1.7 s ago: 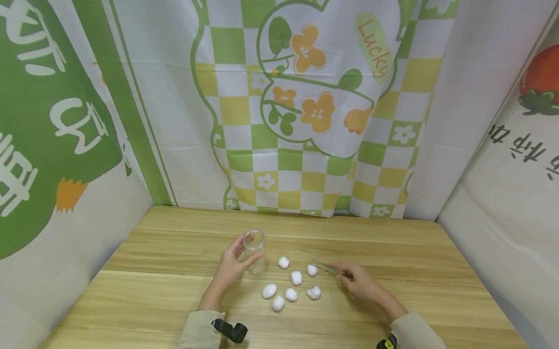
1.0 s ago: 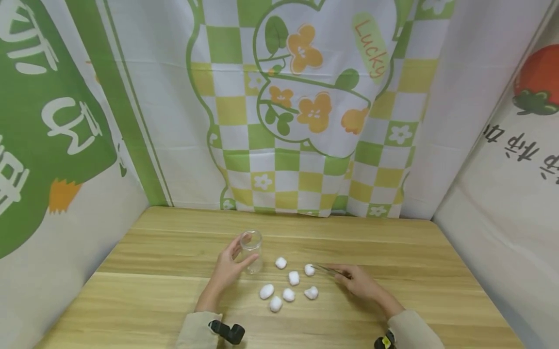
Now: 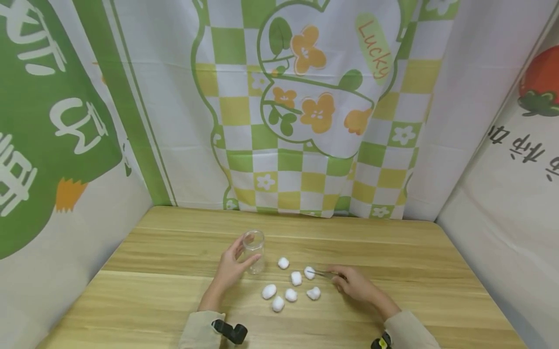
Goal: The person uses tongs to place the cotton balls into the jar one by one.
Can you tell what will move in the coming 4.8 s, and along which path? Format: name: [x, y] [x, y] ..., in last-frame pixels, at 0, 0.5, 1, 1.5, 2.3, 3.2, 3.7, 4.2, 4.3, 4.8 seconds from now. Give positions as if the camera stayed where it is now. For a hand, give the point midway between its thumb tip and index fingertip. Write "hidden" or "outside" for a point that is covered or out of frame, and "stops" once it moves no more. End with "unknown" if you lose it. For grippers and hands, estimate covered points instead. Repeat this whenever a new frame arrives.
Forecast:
metal tongs: [328, 274] [329, 271] [328, 266] [326, 260] [316, 251] [300, 245] [291, 242] [285, 243] stops
white cotton ball: [309, 272] [310, 271] [309, 262] [306, 256] [295, 247] [278, 240] [269, 238] [264, 241] [263, 241] [263, 260]
right hand: [320, 271] [321, 268] [321, 263] [319, 258] [310, 250] [294, 243] [285, 241] [279, 242] stops

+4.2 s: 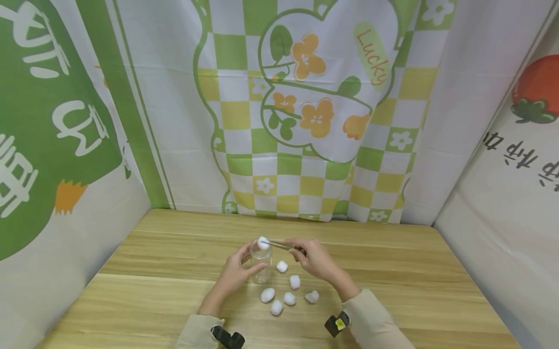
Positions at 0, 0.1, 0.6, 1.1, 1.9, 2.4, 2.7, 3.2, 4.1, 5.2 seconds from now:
metal tongs: [285, 246] [285, 246] [284, 250] [291, 248] [297, 251] [300, 256] [301, 259] [303, 263] [300, 265] [298, 268]
white cotton ball: [263, 243] [263, 243] [262, 263] stops
right hand: [278, 245] [278, 246] [277, 249] [283, 248] [291, 250] [292, 256] [295, 258] [296, 262] [293, 264] [292, 267]

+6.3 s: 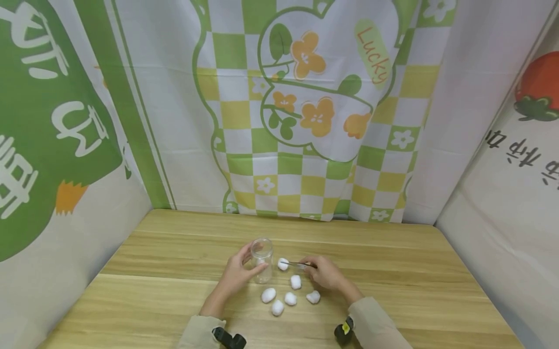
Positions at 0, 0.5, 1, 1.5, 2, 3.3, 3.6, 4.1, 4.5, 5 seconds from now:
metal tongs: [300, 265] [299, 264] [301, 263] [303, 259] [303, 256] [301, 247] [300, 245] [296, 244] [291, 245] [287, 247]
white cotton ball: [283, 264] [283, 263] [284, 261] [285, 257] [285, 254] [282, 243] [281, 241] [276, 239] [270, 242] [267, 244]
right hand: [294, 263] [294, 263] [294, 261] [296, 258] [297, 256] [295, 247] [294, 245] [290, 244] [285, 244] [282, 246]

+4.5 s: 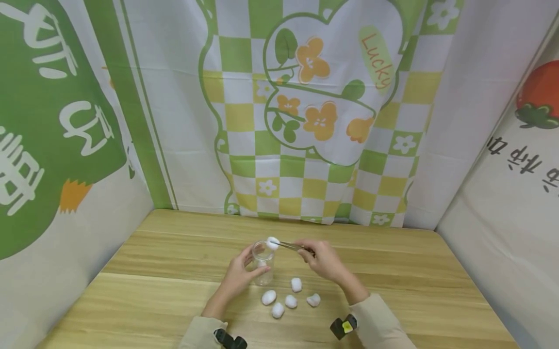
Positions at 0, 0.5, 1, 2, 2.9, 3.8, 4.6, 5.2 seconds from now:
metal tongs: [293, 247] [289, 249] [285, 252] [288, 253] [297, 260] [303, 268] [311, 274] [314, 279]
white cotton ball: [263, 266] [263, 265] [263, 265] [264, 266] [263, 267] [261, 279] stops
white cotton ball: [273, 243] [269, 246] [265, 249] [265, 254] [265, 258] stops
right hand: [287, 246] [284, 248] [280, 250] [283, 253] [291, 260] [296, 266] [304, 273] [308, 276]

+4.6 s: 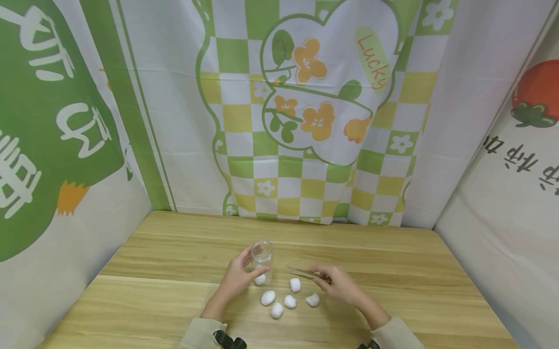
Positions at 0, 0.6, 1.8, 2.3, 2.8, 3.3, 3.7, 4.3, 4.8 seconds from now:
metal tongs: [309, 274] [313, 279] [315, 281] [314, 282] [313, 284] [311, 286] [311, 285] stops
right hand: [302, 273] [306, 276] [310, 280] [309, 281] [307, 283] [305, 284] [305, 284] [306, 281] [307, 277]

